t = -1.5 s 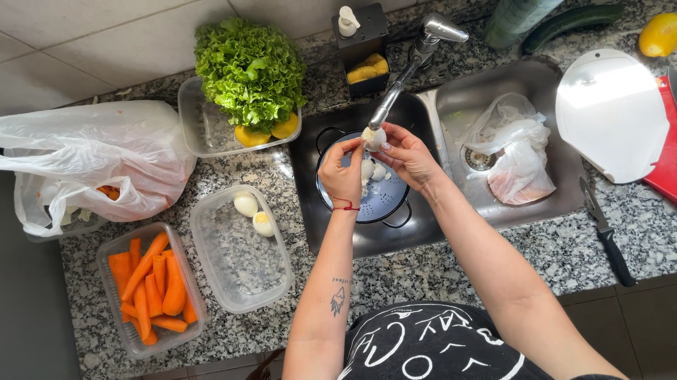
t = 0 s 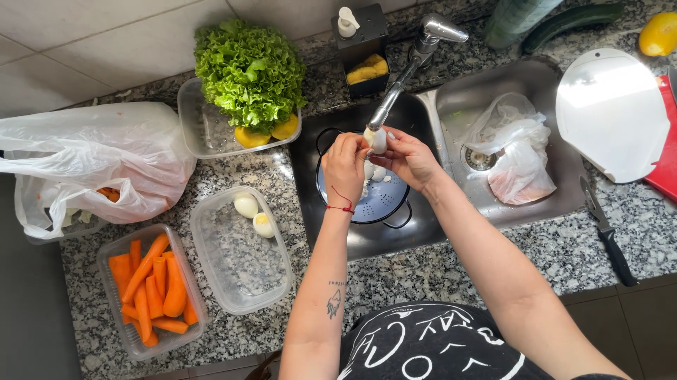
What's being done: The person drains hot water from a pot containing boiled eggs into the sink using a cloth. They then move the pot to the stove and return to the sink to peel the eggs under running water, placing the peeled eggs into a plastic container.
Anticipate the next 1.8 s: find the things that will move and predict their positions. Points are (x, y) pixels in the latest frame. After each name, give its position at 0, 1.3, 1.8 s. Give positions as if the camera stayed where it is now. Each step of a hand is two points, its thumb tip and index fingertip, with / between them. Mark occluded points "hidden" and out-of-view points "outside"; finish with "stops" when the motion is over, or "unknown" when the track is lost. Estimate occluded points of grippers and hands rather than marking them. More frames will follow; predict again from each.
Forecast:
left hand: (371, 147)/(364, 150) (376, 152)/(358, 137) (370, 150)/(361, 142)
right hand: (388, 136)/(378, 128) (381, 157)/(377, 134) (382, 153)/(375, 131)

